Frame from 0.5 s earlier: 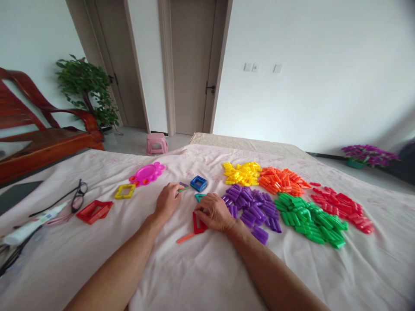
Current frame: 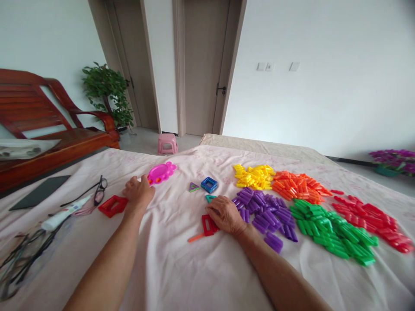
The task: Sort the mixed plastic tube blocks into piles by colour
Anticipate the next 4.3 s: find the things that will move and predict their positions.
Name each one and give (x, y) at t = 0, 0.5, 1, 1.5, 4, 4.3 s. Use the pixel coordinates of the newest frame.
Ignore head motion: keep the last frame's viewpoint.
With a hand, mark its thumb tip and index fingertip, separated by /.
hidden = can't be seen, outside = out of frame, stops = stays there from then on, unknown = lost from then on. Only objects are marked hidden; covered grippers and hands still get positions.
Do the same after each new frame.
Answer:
yellow square tile: (153, 181) (165, 174) (222, 173) (224, 176) stops
stack of red square tiles: (113, 205) (113, 205) (113, 205) (113, 205) (190, 175) (216, 160)
left hand: (151, 185)/(148, 178) (170, 180)/(167, 169) (223, 173)/(220, 169) unknown

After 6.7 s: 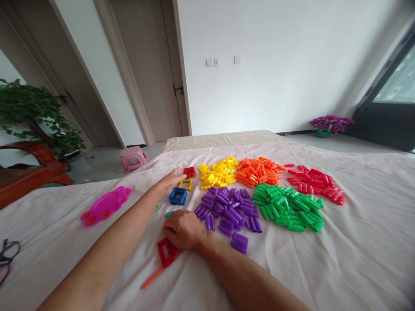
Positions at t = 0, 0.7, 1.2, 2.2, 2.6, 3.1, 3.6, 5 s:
red semicircle tile: (168, 252) (168, 252) (169, 249) (156, 232) (155, 232) (152, 203) (160, 198) (162, 198)
yellow and red rectangular tile stack: hidden (187, 228) (184, 231) (192, 210) (195, 207) (190, 206) stops
purple-topped triangle tile stack: (150, 208) (150, 208) (150, 208) (150, 208) (150, 208) hidden hidden (173, 183)
left hand: (188, 176)/(182, 169) (163, 237)/(164, 222) (174, 258)/(173, 234) (159, 239)/(159, 220) (157, 239)/(159, 222) (154, 208)/(155, 198) (159, 207)/(161, 190) (166, 182)/(163, 178)
right hand: (167, 232)/(168, 234) (197, 205)/(194, 205) (194, 233)/(181, 225) (194, 210)/(195, 204) (192, 214)/(197, 208) (191, 215)/(191, 211) (195, 214)/(190, 210) (194, 214)/(188, 206)

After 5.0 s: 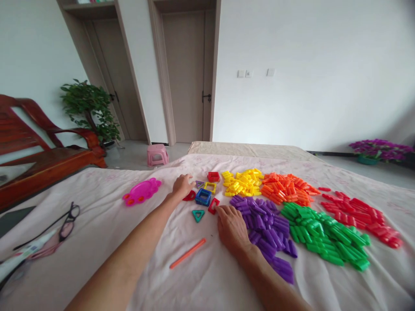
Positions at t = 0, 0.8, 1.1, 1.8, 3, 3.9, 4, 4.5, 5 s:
red semicircle tile: (189, 196) (189, 196) (189, 196) (189, 196) (187, 206) (188, 205) (182, 203) (207, 213) (199, 227)
red rectangular tile: hidden hidden hidden hidden hidden (184, 201) (181, 200) (204, 208) (187, 197)
orange stick: (188, 253) (188, 253) (185, 259) (191, 263) (208, 249) stops
left hand: (192, 182)/(189, 177) (160, 197)/(162, 184) (186, 214)/(186, 199) (189, 210)/(187, 198) (185, 213)/(181, 204) (182, 206)/(179, 207) (178, 205)/(176, 205) (204, 214)/(199, 212) (189, 203)/(185, 203)
right hand: (220, 217)/(214, 209) (217, 219)/(211, 212) (200, 256)/(197, 252) (204, 252)/(205, 254) (207, 228)/(205, 225) (211, 228)/(204, 225) (211, 228)/(204, 225) (212, 221)/(215, 204) (218, 211)/(215, 204)

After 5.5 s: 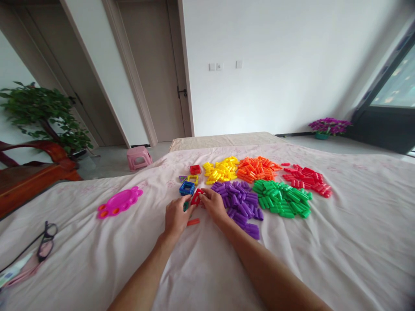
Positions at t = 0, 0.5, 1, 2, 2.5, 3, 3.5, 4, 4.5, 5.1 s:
orange stick: (191, 223) (191, 223) (191, 223) (191, 223) (185, 222) (167, 197) (175, 201) (178, 199) (178, 200) (175, 201)
left hand: (194, 205)/(192, 197) (194, 205)/(195, 197) (194, 205)/(196, 196) (179, 209)/(178, 206) (178, 225)/(180, 226) (167, 203)/(167, 204) (177, 200)/(179, 198) (182, 197)/(180, 187) (181, 199)/(181, 188) (170, 194)/(169, 187)
right hand: (200, 195)/(198, 191) (202, 199)/(198, 192) (204, 199)/(202, 188) (203, 199)/(200, 188) (203, 200)/(199, 191) (204, 199)/(199, 191) (204, 200)/(199, 191) (205, 200)/(199, 191) (204, 199)/(199, 191) (200, 189)/(194, 178)

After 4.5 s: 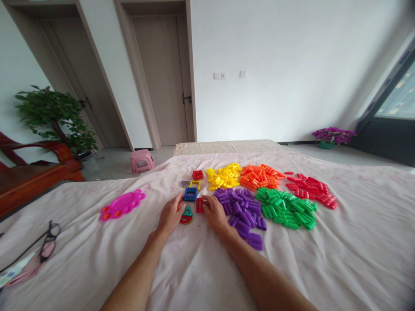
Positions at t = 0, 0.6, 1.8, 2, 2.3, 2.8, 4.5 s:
left hand: (183, 204)/(184, 193) (172, 198)/(172, 192) (174, 200)/(176, 194) (168, 197)/(169, 191) (157, 198)/(158, 191) (139, 205)/(137, 200) (128, 217)/(126, 212)
right hand: (206, 205)/(201, 197) (202, 194)/(197, 183) (203, 178)/(198, 175) (193, 186)/(186, 185) (180, 208)/(175, 208) (184, 258)/(176, 256) (194, 256)/(187, 254)

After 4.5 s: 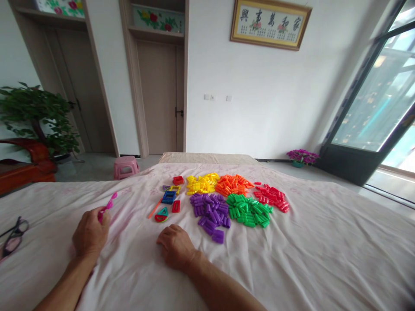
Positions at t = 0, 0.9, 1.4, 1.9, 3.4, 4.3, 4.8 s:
pink crab-shaped plate: (108, 206) (156, 210) (181, 199) (275, 197) (190, 188) stops
pile of green tube blocks: (249, 210) (249, 210) (249, 210) (249, 210) (182, 217) (183, 216) (182, 210)
pile of purple tube blocks: (210, 213) (210, 213) (210, 213) (210, 213) (160, 208) (148, 219) (133, 221)
left hand: (107, 211)/(105, 208) (147, 209)/(149, 205) (175, 221)/(174, 211) (173, 231)/(179, 219) (161, 220)/(169, 212) (202, 256)/(203, 239) (165, 214)/(173, 213)
right hand: (164, 248)/(158, 246) (167, 242)/(162, 215) (191, 214)/(186, 201) (275, 207)/(274, 205) (193, 197)/(192, 196) stops

